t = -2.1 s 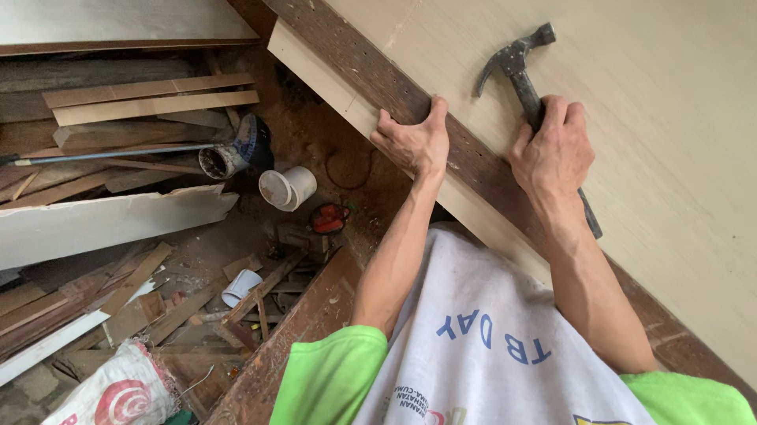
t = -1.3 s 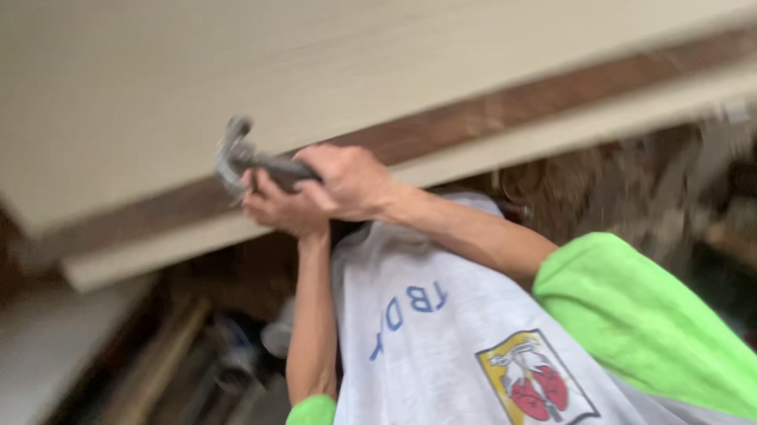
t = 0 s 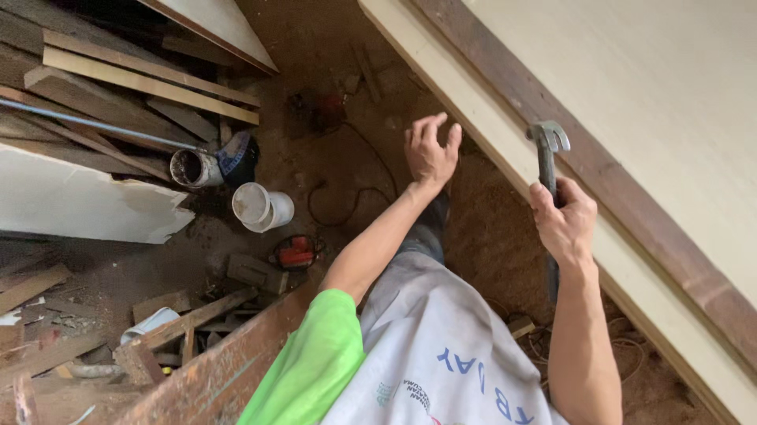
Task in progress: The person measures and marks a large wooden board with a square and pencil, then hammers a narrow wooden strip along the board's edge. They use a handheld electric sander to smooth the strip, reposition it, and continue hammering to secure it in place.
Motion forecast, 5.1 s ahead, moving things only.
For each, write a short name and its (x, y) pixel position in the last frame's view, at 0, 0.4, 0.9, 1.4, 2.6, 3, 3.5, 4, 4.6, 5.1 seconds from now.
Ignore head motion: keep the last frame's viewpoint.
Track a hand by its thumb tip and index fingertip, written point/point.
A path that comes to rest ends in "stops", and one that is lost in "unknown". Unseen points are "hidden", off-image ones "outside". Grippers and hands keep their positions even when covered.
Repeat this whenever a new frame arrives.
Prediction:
black claw hammer: (548, 183) (536, 52) (530, 15) (543, 5) outside (508, 4) outside outside outside outside
long dark wooden strip: (603, 183) (603, 183) (540, 187) (544, 195) (552, 227) (557, 219) (582, 194) (584, 194) (582, 213) (568, 218)
left hand: (458, 126)/(444, 118) outside outside outside (440, 14)/(408, 3) (442, 11)/(413, 0) (450, 6)/outside (450, 7)/outside (447, 9)/(418, 0) (444, 8)/outside
right hand: (537, 185)/(539, 186) (522, 51)/(526, 66) (518, 9)/(518, 24) outside/(527, 21) outside outside outside outside outside outside

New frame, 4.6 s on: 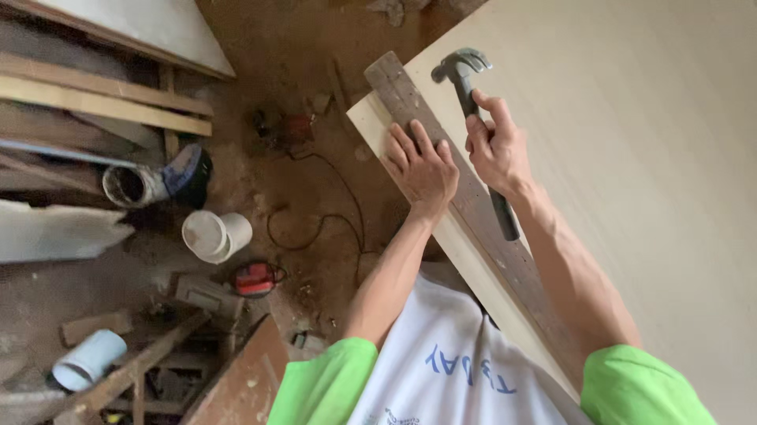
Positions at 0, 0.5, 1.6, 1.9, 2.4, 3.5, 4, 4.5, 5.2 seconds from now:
black claw hammer: (477, 122) (481, 139) (569, 358) outside outside outside outside outside outside
long dark wooden strip: (532, 295) (520, 294) (509, 322) (509, 322) (509, 322) outside outside outside outside
left hand: (442, 143)/(411, 121) (439, 139)/(408, 118) (527, 297)/(545, 281) outside outside outside outside outside outside
right hand: (476, 119)/(479, 98) (476, 126)/(474, 112) (567, 358)/(587, 354) outside outside outside outside outside outside

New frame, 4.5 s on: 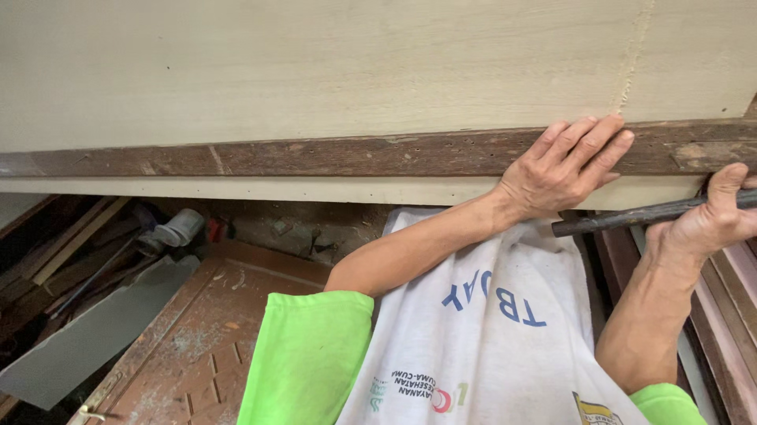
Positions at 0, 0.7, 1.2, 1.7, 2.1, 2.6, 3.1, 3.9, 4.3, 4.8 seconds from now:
black claw hammer: (698, 208) (704, 251) (665, 250) (711, 40) outside hidden hidden hidden hidden outside
long dark wooden strip: (284, 157) (281, 177) (288, 210) (241, 278) stops
grey corded electric trimmer (sander): (523, 135) (523, 135) (523, 135) (523, 135) (523, 135) (523, 135) (523, 135) (523, 118) (558, 217) (626, 391)
left hand: (614, 171)/(627, 128) (617, 176)/(626, 129) (613, 182)/(623, 139) (629, 172)/(629, 133) (643, 50)/(618, 53) (513, 153)/(526, 148) (586, 252)/(575, 241) (619, 195)/(624, 189) (595, 306)/(592, 302) outside/(538, 415)
right hand: (731, 163)/(731, 164) (714, 257)/(708, 231) (688, 284)/(687, 256) (706, 101)/outside outside unknown

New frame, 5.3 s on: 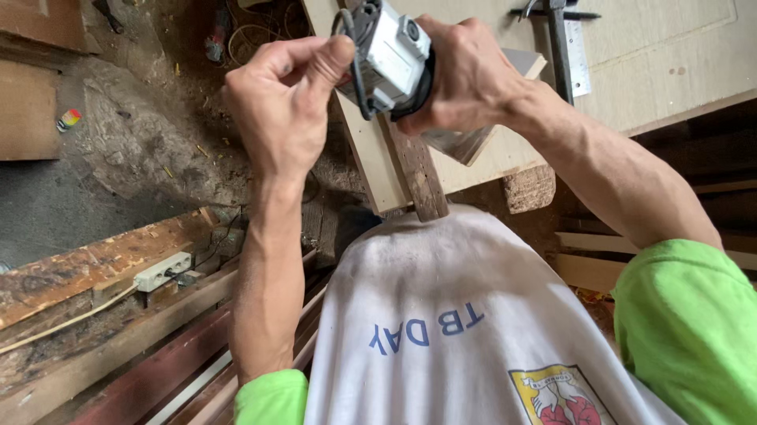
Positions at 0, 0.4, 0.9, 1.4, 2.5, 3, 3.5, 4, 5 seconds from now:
grey corded electric trimmer (sander): (400, 68) (451, 30) (474, 20) (493, 11) (464, 104) (468, 123) (453, 72) (468, 71) (445, 114)
left hand: (339, 52)/(331, 57) (398, 8)/outside outside (378, 81)/(357, 58) (409, 57)/(403, 57) unknown
right hand: (410, 108)/(412, 51) (453, 99)/(446, 17) unknown

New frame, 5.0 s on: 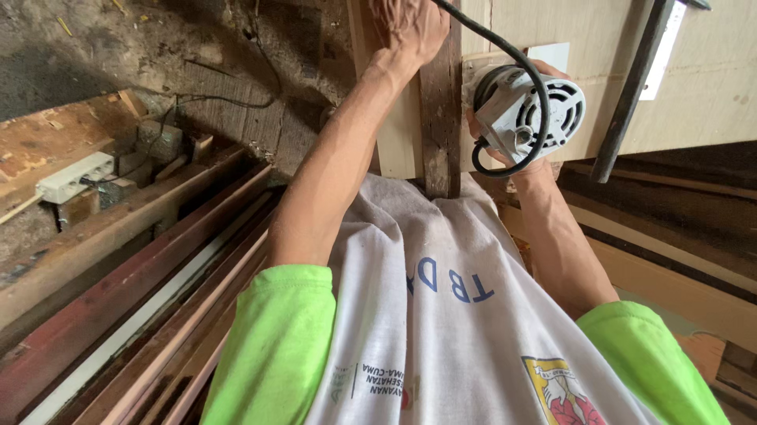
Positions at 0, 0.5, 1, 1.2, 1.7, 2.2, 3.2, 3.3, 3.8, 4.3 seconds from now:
grey corded electric trimmer (sander): (524, 111) (525, 38) outside outside outside outside (512, 53) (512, 62) outside outside
left hand: (414, 32)/outside outside outside outside outside outside outside outside outside outside
right hand: (475, 123)/(528, 69) (469, 53)/outside outside outside outside outside (486, 28)/outside (482, 42)/outside outside outside

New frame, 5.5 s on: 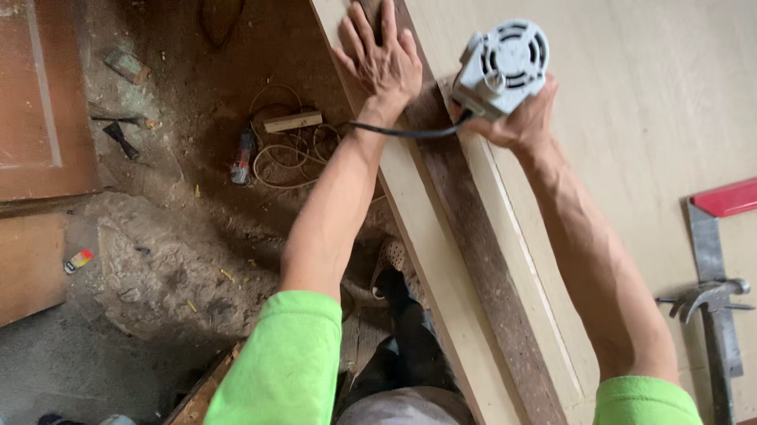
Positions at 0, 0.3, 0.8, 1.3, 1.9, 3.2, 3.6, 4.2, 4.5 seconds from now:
grey corded electric trimmer (sander): (499, 73) (492, 69) (495, 72) (482, 62) outside outside outside outside outside
left hand: (404, 33)/outside (400, 31)/(381, 12) (397, 25)/outside (385, 6)/outside outside unknown
right hand: (458, 109)/(483, 70) (459, 107)/(478, 70) (457, 107)/(475, 64) (441, 84)/(471, 40) (415, 20)/outside outside outside outside outside

